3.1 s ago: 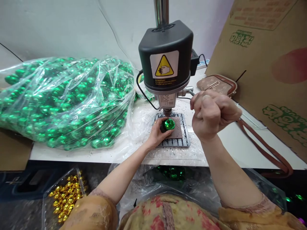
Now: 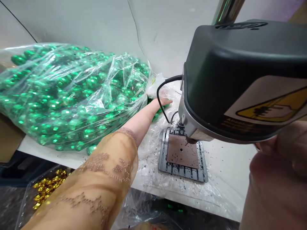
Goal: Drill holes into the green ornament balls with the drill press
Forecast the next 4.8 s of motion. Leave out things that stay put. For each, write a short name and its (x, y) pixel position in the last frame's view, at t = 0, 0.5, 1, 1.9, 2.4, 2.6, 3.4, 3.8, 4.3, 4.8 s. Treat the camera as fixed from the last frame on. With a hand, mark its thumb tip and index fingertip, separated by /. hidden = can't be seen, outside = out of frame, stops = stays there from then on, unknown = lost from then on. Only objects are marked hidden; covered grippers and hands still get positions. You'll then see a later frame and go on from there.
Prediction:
green ornament ball: hidden hidden (155, 133) (155, 135) (160, 149) (162, 157) (174, 141) (180, 142) (183, 144) (185, 147)
drill press feed lever: hidden hidden (270, 141) (282, 147) (289, 151) (290, 150) outside outside outside hidden

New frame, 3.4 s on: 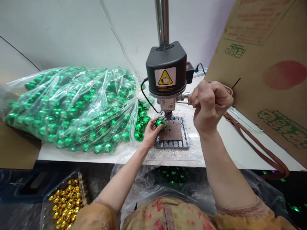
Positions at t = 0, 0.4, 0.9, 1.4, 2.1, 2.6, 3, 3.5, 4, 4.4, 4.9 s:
green ornament ball: (161, 124) (166, 124) (169, 125) stops
left hand: (162, 124)/(158, 119) (168, 126)/(163, 119) (172, 130)/(167, 120) (174, 130)/(169, 121) stops
right hand: (201, 83)/(204, 105) (202, 84)/(205, 105) (203, 79)/(202, 103) (205, 54)/(202, 84) (199, 79)/(202, 103) (199, 94)/(203, 114) (194, 102)/(203, 117) (194, 107)/(202, 120) (195, 66)/(201, 93) (198, 91)/(202, 112) (192, 111)/(201, 124)

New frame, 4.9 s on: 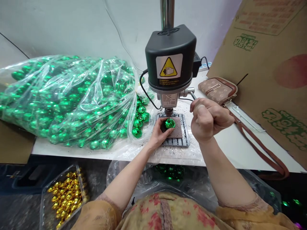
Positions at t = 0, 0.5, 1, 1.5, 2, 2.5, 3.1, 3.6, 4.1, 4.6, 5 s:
green ornament ball: (170, 124) (168, 125) (178, 172) hidden hidden hidden hidden hidden hidden hidden hidden
green ornament ball: hidden hidden hidden (147, 115) (159, 119) (166, 122) (170, 124) stops
drill press feed lever: (194, 96) (194, 90) (193, 90) (192, 90) (194, 90) (195, 91) (195, 90) (193, 93) (193, 94) (193, 96) (193, 92)
left hand: (174, 128)/(168, 119) (172, 127)/(166, 120) (182, 186)/(184, 176) (150, 115)/(148, 111) (158, 116)/(153, 113) (169, 124)/(163, 117) (174, 129)/(168, 120) stops
right hand: (197, 109)/(205, 123) (214, 39)/(213, 82) (214, 47)/(215, 79) (217, 46)/(214, 81) (220, 46)/(215, 83) (229, 48)/(216, 84) (218, 46)/(216, 85) (209, 87)/(211, 110) (205, 96)/(211, 116) (200, 105)/(207, 121) (208, 73)/(211, 103)

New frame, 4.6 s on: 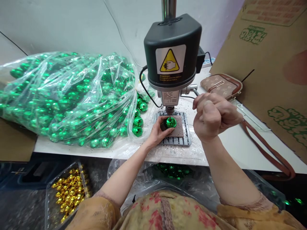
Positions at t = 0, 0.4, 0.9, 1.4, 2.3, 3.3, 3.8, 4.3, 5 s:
green ornament ball: (171, 123) (171, 122) (179, 172) hidden hidden hidden hidden hidden hidden
green ornament ball: (138, 122) (138, 122) (138, 122) (137, 118) (164, 119) (173, 122) stops
drill press feed lever: (197, 93) (197, 89) (196, 88) (195, 88) (198, 88) (199, 88) (198, 88) (197, 90) (197, 93)
left hand: (175, 128)/(169, 118) (175, 127)/(169, 118) (185, 185)/(184, 170) (143, 122)/(143, 119) (166, 119)/(159, 115) (174, 128)/(169, 117) stops
right hand: (204, 103)/(211, 120) (215, 67)/(216, 101) (225, 39)/(217, 80) (224, 45)/(215, 82) (224, 47)/(219, 84) (225, 37)/(223, 81) (219, 49)/(220, 89) (214, 86)/(214, 112) (204, 100)/(211, 119)

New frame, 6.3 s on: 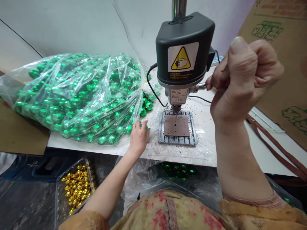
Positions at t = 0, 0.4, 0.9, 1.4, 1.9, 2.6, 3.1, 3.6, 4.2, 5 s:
green ornament ball: (142, 127) (148, 119) (168, 122) (174, 119) (178, 121) (179, 120) (179, 120) (179, 120) (188, 166) hidden
left hand: (149, 131)/(151, 125) (149, 118)/(146, 114) (170, 125)/(164, 116) (175, 125)/(172, 114) (179, 126)/(174, 117) (181, 126)/(175, 117) (181, 126)/(175, 117) (181, 126)/(175, 117) (190, 175)/(190, 162) (148, 112)/(148, 108)
right hand: (239, 41)/(228, 77) (239, 42)/(230, 81) (239, 41)/(232, 82) (245, 46)/(230, 82) (238, 47)/(229, 83) (231, 74)/(226, 106) (222, 91)/(223, 113) (211, 104)/(218, 121) (235, 42)/(232, 81) (237, 48)/(233, 86)

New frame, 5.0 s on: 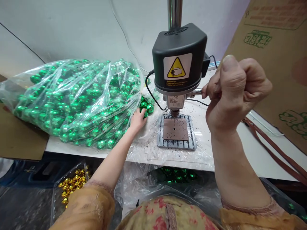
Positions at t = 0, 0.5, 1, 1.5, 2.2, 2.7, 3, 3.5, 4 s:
green ornament ball: (143, 113) (162, 125) (170, 125) (175, 126) (176, 126) (175, 126) (176, 125) (175, 125) (171, 137)
left hand: (147, 116)/(147, 111) (164, 123)/(162, 117) (174, 130)/(170, 119) (178, 130)/(174, 119) (179, 131)/(175, 120) (179, 131)/(175, 119) (179, 131)/(175, 119) (179, 130)/(174, 119) (176, 146)/(174, 136)
right hand: (228, 59)/(227, 94) (228, 61)/(225, 95) (228, 64)/(223, 96) (228, 63)/(223, 96) (220, 89)/(223, 115) (214, 102)/(219, 121) (210, 103)/(219, 123) (219, 60)/(221, 95) (227, 43)/(227, 83)

